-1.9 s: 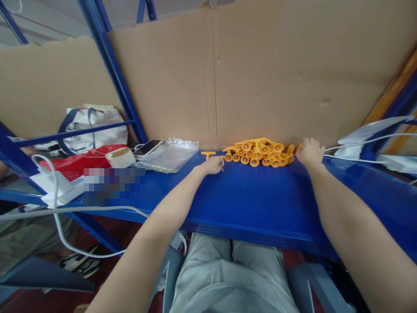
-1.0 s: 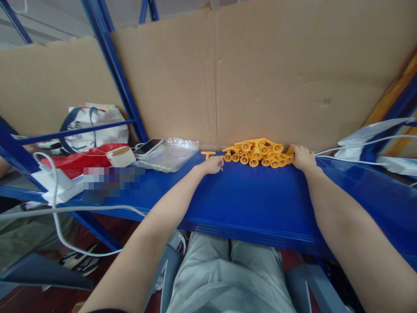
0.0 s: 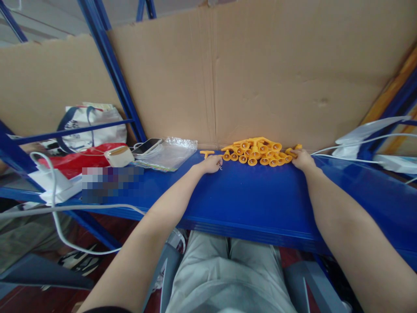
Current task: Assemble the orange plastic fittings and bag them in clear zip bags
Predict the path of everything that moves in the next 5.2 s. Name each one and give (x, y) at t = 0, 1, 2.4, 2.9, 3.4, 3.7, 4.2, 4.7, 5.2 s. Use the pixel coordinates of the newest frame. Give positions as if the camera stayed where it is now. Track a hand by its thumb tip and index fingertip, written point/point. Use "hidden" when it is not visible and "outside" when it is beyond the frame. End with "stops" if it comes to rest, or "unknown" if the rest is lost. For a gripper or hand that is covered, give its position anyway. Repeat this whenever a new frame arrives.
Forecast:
orange T-handle with metal screw: (220, 163) (220, 163) (221, 163) (219, 162) (217, 164) (220, 159) (224, 157) (226, 157) (228, 158)
orange bell-shaped plastic sleeve: (291, 153) (305, 151) (306, 155) (300, 166) (291, 150) (289, 139) (256, 155) (252, 157) (250, 159)
left hand: (216, 165)/(221, 167) (216, 165)/(221, 166) (219, 164)/(225, 160) (213, 163)/(220, 159) (212, 163)/(216, 160) (213, 160)/(216, 157) (218, 159)/(221, 155) (223, 160)/(226, 155) (228, 161)/(230, 155)
right hand: (291, 158)/(288, 151) (296, 150)/(305, 152) (295, 160)/(299, 159) (293, 161)/(296, 164) (288, 155)/(292, 154) (285, 143)/(292, 140) (258, 157)/(257, 153) (253, 160)/(253, 157) (251, 162)/(251, 159)

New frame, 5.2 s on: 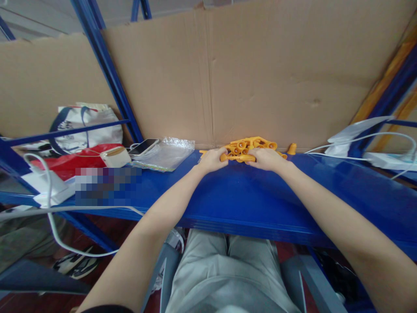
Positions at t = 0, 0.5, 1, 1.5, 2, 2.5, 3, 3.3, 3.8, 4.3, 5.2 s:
right hand: (248, 161)/(248, 158) (241, 160)/(243, 159) (240, 158)/(239, 158) (245, 150)/(242, 159) (246, 154)/(244, 159) (246, 148)/(244, 157) (246, 149)/(243, 155) (246, 145)/(246, 158) (245, 154)/(246, 160) (244, 154)/(244, 158) (245, 155)/(245, 155)

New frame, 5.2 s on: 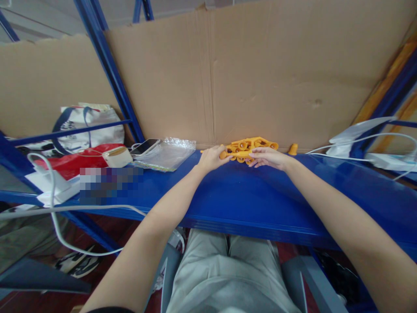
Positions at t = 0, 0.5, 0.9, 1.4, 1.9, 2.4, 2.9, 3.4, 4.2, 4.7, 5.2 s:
orange T-handle with metal screw: (227, 154) (227, 154) (227, 154) (230, 145) (237, 126) (236, 140) (236, 138) (254, 135) (248, 136) (242, 139) (242, 139)
orange T-handle with metal screw: (203, 151) (203, 151) (203, 151) (208, 153) (204, 154) (222, 164) stops
orange bell-shaped plastic sleeve: (244, 155) (244, 154) (244, 154) (250, 142) (250, 133) (244, 138) (245, 137) (251, 142) (250, 144) stops
left hand: (230, 157)/(225, 152) (230, 156)/(225, 153) (229, 157)/(226, 152) (207, 156)/(214, 150) (210, 161)/(212, 164) (224, 162)/(224, 166) stops
right hand: (246, 156)/(246, 155) (246, 155)/(247, 155) (247, 155)/(246, 154) (250, 145)/(254, 141) (248, 138)/(244, 129) (243, 142)/(241, 137) (244, 142)/(244, 136) (253, 146)/(248, 141) (250, 146)/(245, 139) (285, 130)/(281, 128) (286, 155)/(287, 152)

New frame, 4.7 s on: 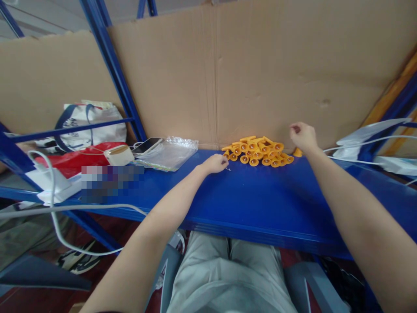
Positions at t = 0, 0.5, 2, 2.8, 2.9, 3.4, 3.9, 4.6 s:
orange T-handle with metal screw: (226, 165) (226, 164) (223, 164) (228, 158) stops
orange bell-shaped plastic sleeve: (298, 152) (298, 150) (300, 112) (255, 156) (253, 158) (250, 158) stops
left hand: (226, 163)/(226, 168) (226, 164)/(227, 168) (213, 165)/(218, 163) (221, 159)/(223, 155) (221, 159)/(223, 155) (229, 160)/(230, 155) (230, 161)/(231, 156) (228, 159)/(228, 153)
right hand: (291, 131)/(286, 129) (291, 156)/(291, 153) (295, 119)/(300, 111) (256, 159)/(250, 154) (254, 160)/(249, 155) (250, 160)/(243, 156) (251, 160)/(242, 156) (250, 156)/(254, 154)

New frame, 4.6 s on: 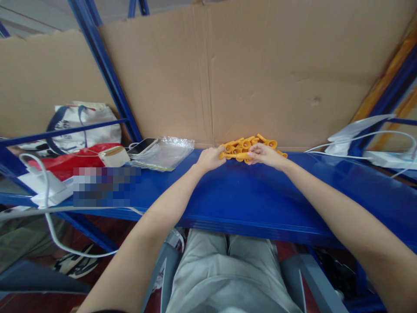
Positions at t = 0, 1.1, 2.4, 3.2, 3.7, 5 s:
left hand: (223, 157)/(224, 152) (229, 157)/(224, 152) (228, 157)/(224, 150) (229, 156)/(224, 151) (229, 156)/(225, 150) (234, 158)/(230, 154)
right hand: (244, 154)/(249, 152) (245, 157)/(248, 155) (245, 150)/(248, 160) (245, 152)/(248, 158) (246, 147)/(249, 159) (251, 144)/(253, 155)

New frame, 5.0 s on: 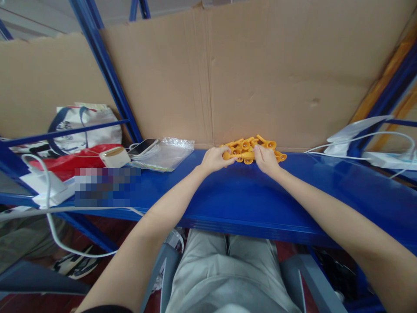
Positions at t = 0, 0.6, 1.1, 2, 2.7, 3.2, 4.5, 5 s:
orange T-handle with metal screw: (229, 156) (229, 155) (230, 155) (232, 155) (263, 134) (258, 137) hidden hidden
orange bell-shaped plastic sleeve: (247, 156) (246, 155) (248, 155) (249, 156) (279, 140) (271, 141) hidden hidden
left hand: (234, 158)/(230, 155) (234, 157)/(229, 152) (234, 158)/(230, 151) (235, 158)/(229, 151) (227, 158)/(229, 142) (227, 160)/(230, 147) (218, 140)/(220, 141) unknown
right hand: (251, 145)/(253, 155) (249, 142)/(253, 157) (251, 141)/(254, 156) (248, 145)/(250, 155) (272, 137)/(276, 134) (265, 141)/(267, 138) (261, 142)/(259, 140) (269, 139)/(267, 141)

